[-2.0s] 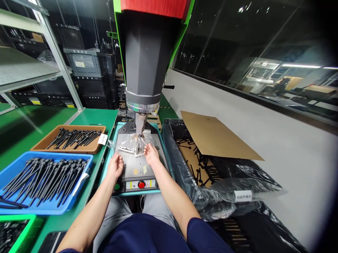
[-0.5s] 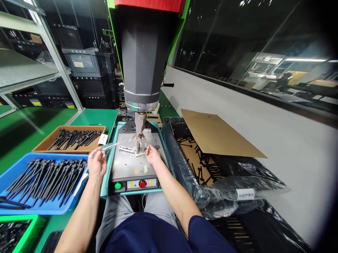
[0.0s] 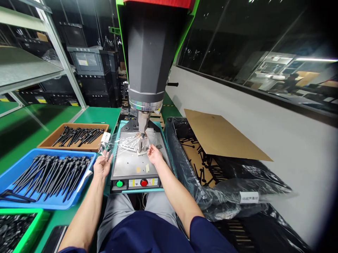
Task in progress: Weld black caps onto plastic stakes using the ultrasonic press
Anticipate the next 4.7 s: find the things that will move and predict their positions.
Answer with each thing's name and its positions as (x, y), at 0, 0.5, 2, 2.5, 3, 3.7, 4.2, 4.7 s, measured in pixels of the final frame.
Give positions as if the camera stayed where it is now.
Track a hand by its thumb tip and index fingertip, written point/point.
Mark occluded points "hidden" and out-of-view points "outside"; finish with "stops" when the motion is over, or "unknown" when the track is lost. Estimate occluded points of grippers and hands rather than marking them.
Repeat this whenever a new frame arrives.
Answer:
clear plastic film: (132, 142) (133, 140) (139, 141) stops
left hand: (106, 158)/(102, 158) (103, 156)/(102, 154) (107, 169)/(104, 169) (120, 183)/(112, 177) unknown
right hand: (151, 144)/(151, 145) (152, 143)/(151, 145) (159, 154)/(159, 156) (167, 180)/(173, 171) (167, 181)/(173, 171) (167, 181)/(173, 171) (167, 181)/(173, 171) (160, 176)/(160, 169)

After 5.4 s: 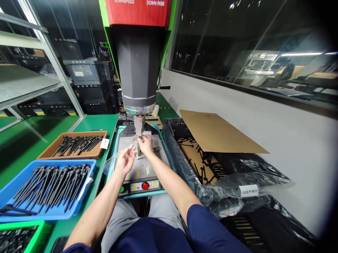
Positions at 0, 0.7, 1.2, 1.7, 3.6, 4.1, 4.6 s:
clear plastic film: (127, 146) (135, 144) (139, 146) stops
black plastic stake: (140, 144) (144, 155) (147, 166) (140, 168) hidden hidden hidden
small black cap: hidden hidden hidden hidden hidden (31, 221) (110, 179)
left hand: (128, 148)/(128, 146) (130, 151)/(129, 151) (142, 171)/(140, 167) (141, 176)/(140, 176) (22, 245)/outside (44, 212)/(38, 216) (112, 181)/(111, 175)
right hand: (139, 139)/(140, 136) (143, 149)/(145, 147) (143, 166)/(148, 162) (138, 169)/(140, 161) unknown

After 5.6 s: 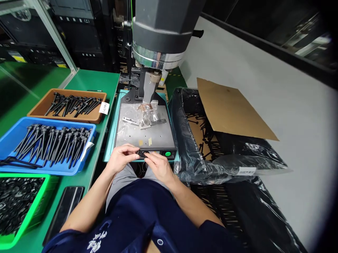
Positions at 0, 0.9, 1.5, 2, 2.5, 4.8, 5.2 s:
clear plastic film: (144, 115) (144, 115) (133, 115) (128, 103) (131, 110) (143, 112) (143, 113)
black plastic stake: (148, 157) (155, 151) (148, 126) (147, 114) (145, 115) stops
small black cap: (140, 153) (149, 138) (149, 115) (147, 106) stops
left hand: (138, 157)/(138, 151) (147, 141)/(147, 136) (132, 116)/(130, 116) (131, 106)/(127, 107) (132, 107)/(129, 108) (130, 116)/(129, 115) (127, 125)/(128, 125)
right hand: (146, 159)/(141, 156) (151, 137)/(148, 137) (151, 114)/(150, 111) (146, 107)/(147, 103) (146, 106)/(146, 104) (158, 111)/(160, 113) (161, 111)/(161, 115)

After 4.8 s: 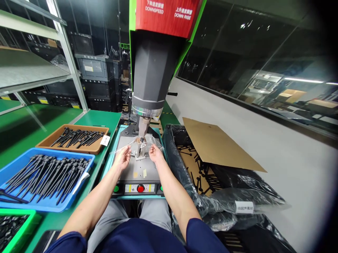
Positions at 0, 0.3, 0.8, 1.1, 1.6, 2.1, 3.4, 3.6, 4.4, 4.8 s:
left hand: (128, 147)/(127, 146) (124, 155)/(125, 155) (119, 163)/(118, 164) (128, 144)/(128, 143) (128, 140)/(127, 136) (116, 186)/(111, 176) (137, 175)/(138, 170) (141, 160)/(143, 156) (125, 149)/(126, 146) (126, 144)/(127, 141)
right hand: (152, 143)/(153, 145) (155, 144)/(154, 146) (156, 145)/(157, 147) (157, 144)/(158, 146) (162, 155)/(162, 157) (165, 186)/(169, 176) (164, 185)/(169, 177) (164, 187)/(169, 177) (142, 155)/(141, 150) (141, 140)/(142, 137)

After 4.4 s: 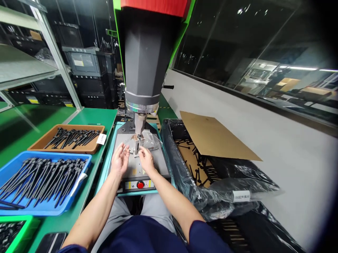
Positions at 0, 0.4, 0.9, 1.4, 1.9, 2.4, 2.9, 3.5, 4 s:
black plastic stake: (138, 146) (139, 143) (143, 149) (143, 163) (133, 167) (93, 179) (12, 195) (17, 191) (16, 189)
small black cap: hidden (140, 136) (145, 144) (146, 157) (134, 163) (97, 170) hidden hidden hidden
left hand: (122, 147)/(123, 144) (122, 142)/(123, 139) (125, 153)/(125, 148) (127, 169)/(126, 168) (133, 178)/(134, 177) (95, 187)/(96, 186) (17, 178)/(18, 177) (23, 178)/(22, 176) (23, 182)/(22, 183)
right hand: (140, 152)/(139, 148) (138, 137)/(139, 134) (143, 146)/(144, 142) (142, 160)/(144, 154) (133, 168)/(133, 161) (128, 175)/(128, 168) (137, 175)/(136, 173) stops

